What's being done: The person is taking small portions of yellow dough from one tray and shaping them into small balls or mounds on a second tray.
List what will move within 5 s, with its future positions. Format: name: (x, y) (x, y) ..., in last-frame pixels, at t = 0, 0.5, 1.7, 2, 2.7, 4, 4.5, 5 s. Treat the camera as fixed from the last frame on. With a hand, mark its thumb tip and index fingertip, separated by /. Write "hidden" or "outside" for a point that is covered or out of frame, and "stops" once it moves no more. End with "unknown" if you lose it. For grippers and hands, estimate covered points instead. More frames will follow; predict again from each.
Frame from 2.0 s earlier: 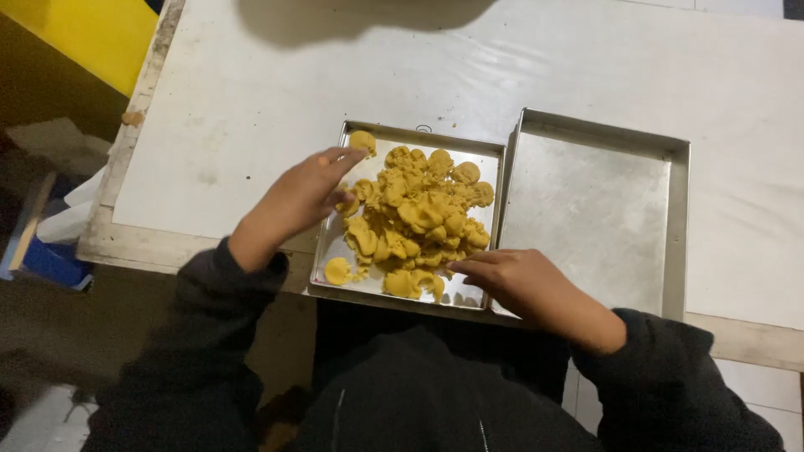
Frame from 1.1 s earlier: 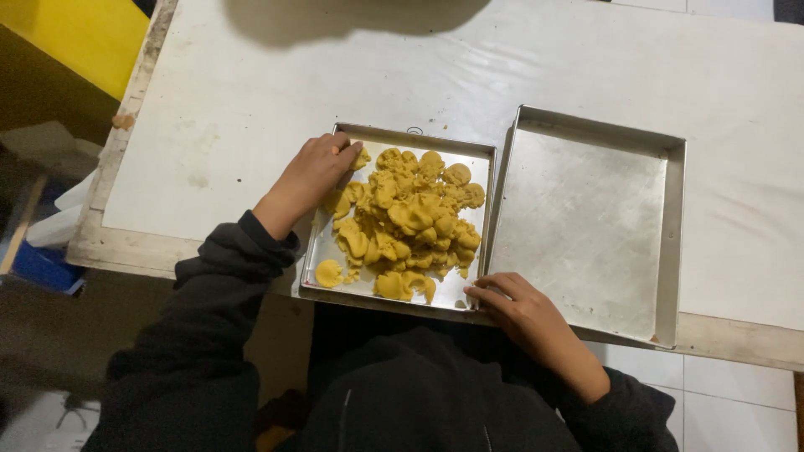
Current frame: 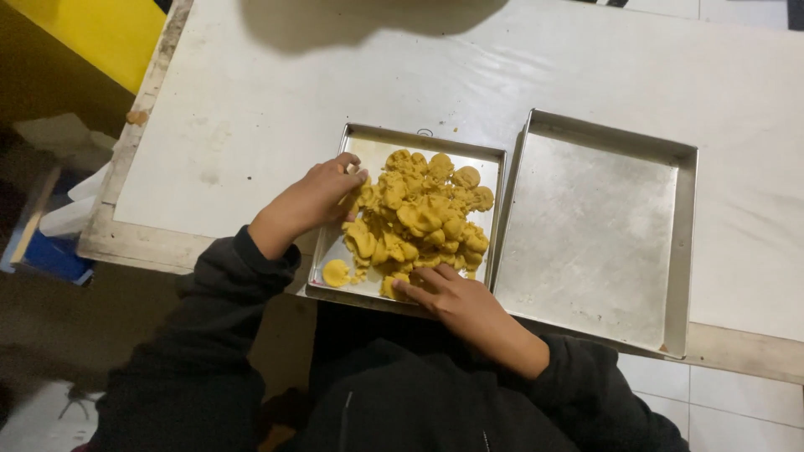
small square metal tray: (408, 218) (408, 218) (408, 218) (408, 218) (408, 218) (411, 226) (476, 228) (491, 231)
large rectangular metal tray: (598, 231) (598, 231) (598, 231) (598, 231) (598, 231) (615, 244) (680, 223) (693, 220)
pile of yellow dough: (418, 220) (422, 217) (426, 216) (427, 215) (425, 213) (422, 225) (484, 225) (499, 228)
left hand: (352, 221)/(365, 182) (358, 211)/(366, 194) (401, 239)/(404, 201) (414, 238)/(414, 214) (410, 233)/(415, 218) (320, 242)/(321, 219) (380, 235)/(384, 213) (398, 241)/(401, 218)
right hand: (416, 301)/(402, 285) (413, 287)/(399, 279) (446, 264)/(435, 231) (441, 260)/(436, 237) (441, 247)/(427, 233) (508, 327)/(511, 323) (586, 320)/(588, 309) (597, 319)/(597, 310)

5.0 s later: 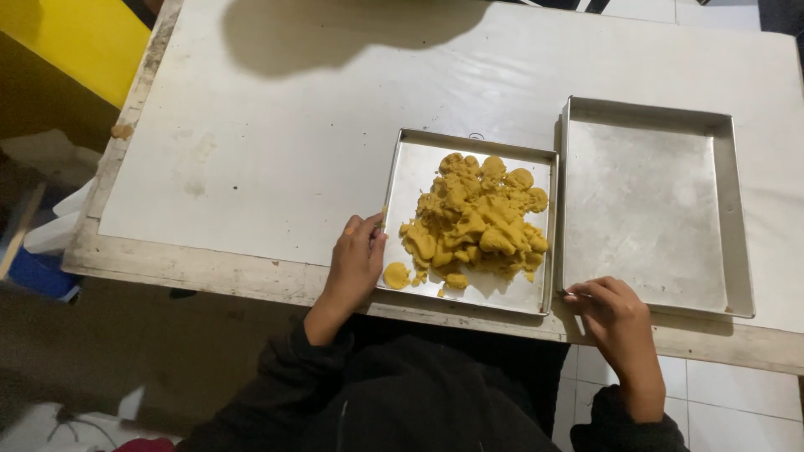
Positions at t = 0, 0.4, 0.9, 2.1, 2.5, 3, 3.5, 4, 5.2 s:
pile of yellow dough: (477, 220) (485, 217) (481, 223) (474, 209) (476, 211) (474, 208) (478, 209) (488, 194) (477, 198)
left hand: (381, 234)/(384, 213) (391, 234)/(393, 215) (388, 241)/(387, 225) (391, 271)/(411, 260) (393, 271)/(416, 259) (388, 290)/(415, 268) (452, 248)/(453, 241) (482, 230)/(501, 147) (461, 155)/(467, 146)
right hand: (572, 302)/(571, 294) (572, 302)/(573, 296) (471, 256)/(477, 201) (514, 194)/(508, 185) (476, 211)/(460, 191) (558, 160)/(542, 144) (530, 177)/(518, 162) (540, 182)/(523, 169) (536, 179)/(519, 148)

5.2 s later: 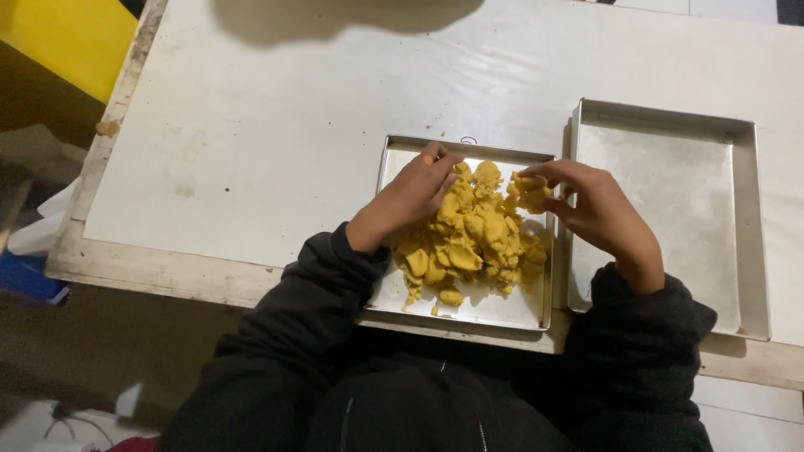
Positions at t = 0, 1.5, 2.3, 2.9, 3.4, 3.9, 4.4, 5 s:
pile of yellow dough: (472, 230) (466, 232) (464, 236) (464, 241) (459, 240) (464, 237) (466, 236) (472, 242)
left hand: (454, 176)/(462, 164) (463, 190)/(474, 184) (469, 203)/(457, 156) (470, 209)/(458, 153) (462, 216)/(496, 191) (475, 294)/(474, 204) (459, 233)/(470, 225) (472, 296)/(480, 237)
right hand: (539, 207)/(521, 172) (486, 174)/(462, 165) (467, 189)/(458, 173) (478, 191)/(471, 183) (489, 248)/(472, 207) (495, 256)/(479, 212) (487, 255)/(489, 229) (513, 293)/(500, 223)

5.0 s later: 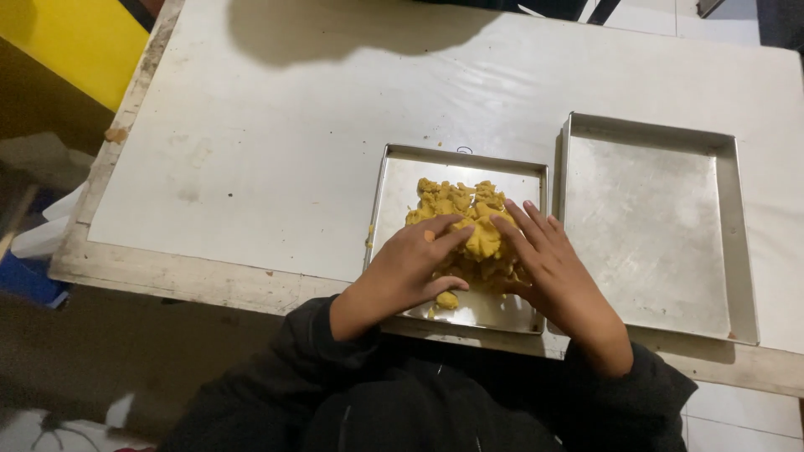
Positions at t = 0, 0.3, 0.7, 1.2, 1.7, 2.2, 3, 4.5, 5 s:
left hand: (465, 288)/(472, 231) (463, 251)/(471, 232) (464, 244)/(457, 248) (394, 295)/(396, 247) (413, 296)/(396, 250) (397, 282)/(400, 268) (468, 275)/(473, 245) outside (403, 213)/(397, 232)
right hand: (504, 286)/(491, 219) (492, 257)/(489, 225) (492, 250)/(497, 236) (462, 266)/(444, 217) (464, 250)/(457, 235) (468, 249)/(463, 244) (467, 258)/(462, 243) (466, 257)/(464, 251) (466, 255)/(464, 250)

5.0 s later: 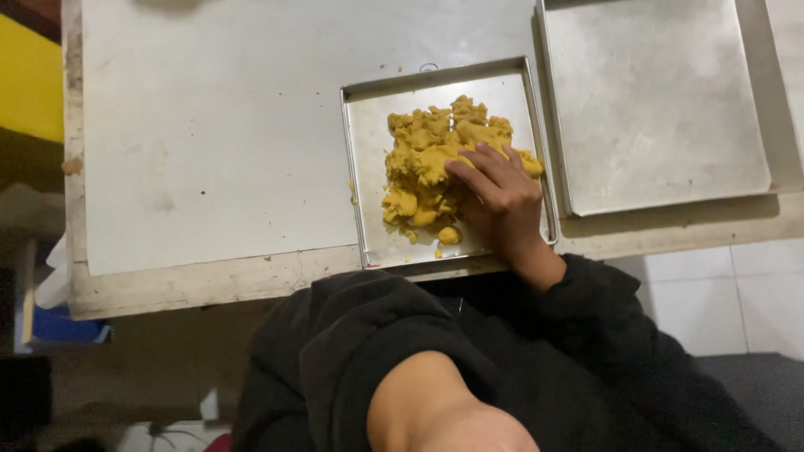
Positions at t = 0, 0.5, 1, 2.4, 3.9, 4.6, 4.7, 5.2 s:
left hand: (369, 140)/(368, 164) (364, 305)/(336, 402) unknown
right hand: (450, 175)/(446, 169) (452, 170)/(449, 164) (478, 178)/(477, 149) (479, 212)/(484, 159) (492, 177)/(481, 163) (490, 180)/(489, 158) (491, 176)/(490, 155) (513, 137)/(498, 106)

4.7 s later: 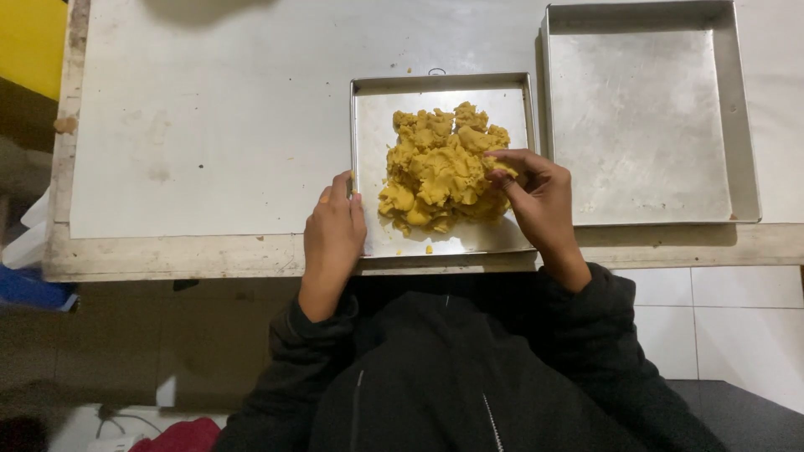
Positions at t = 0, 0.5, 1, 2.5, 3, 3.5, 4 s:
handful of yellow dough: hidden hidden hidden (490, 134) (482, 140) (482, 119) (496, 125)
left hand: (354, 197)/(351, 178) (376, 190)/(371, 190) (370, 182)/(375, 168) (425, 215)/(408, 178) (427, 207)/(431, 157) (329, 172)/(328, 154) (346, 186)/(342, 185)
right hand: (487, 171)/(486, 152) (508, 136)/(495, 108) (441, 220)/(434, 118) (500, 100)/(477, 92) (474, 107)/(461, 106) (514, 96)/(461, 96) (508, 91)/(483, 78)

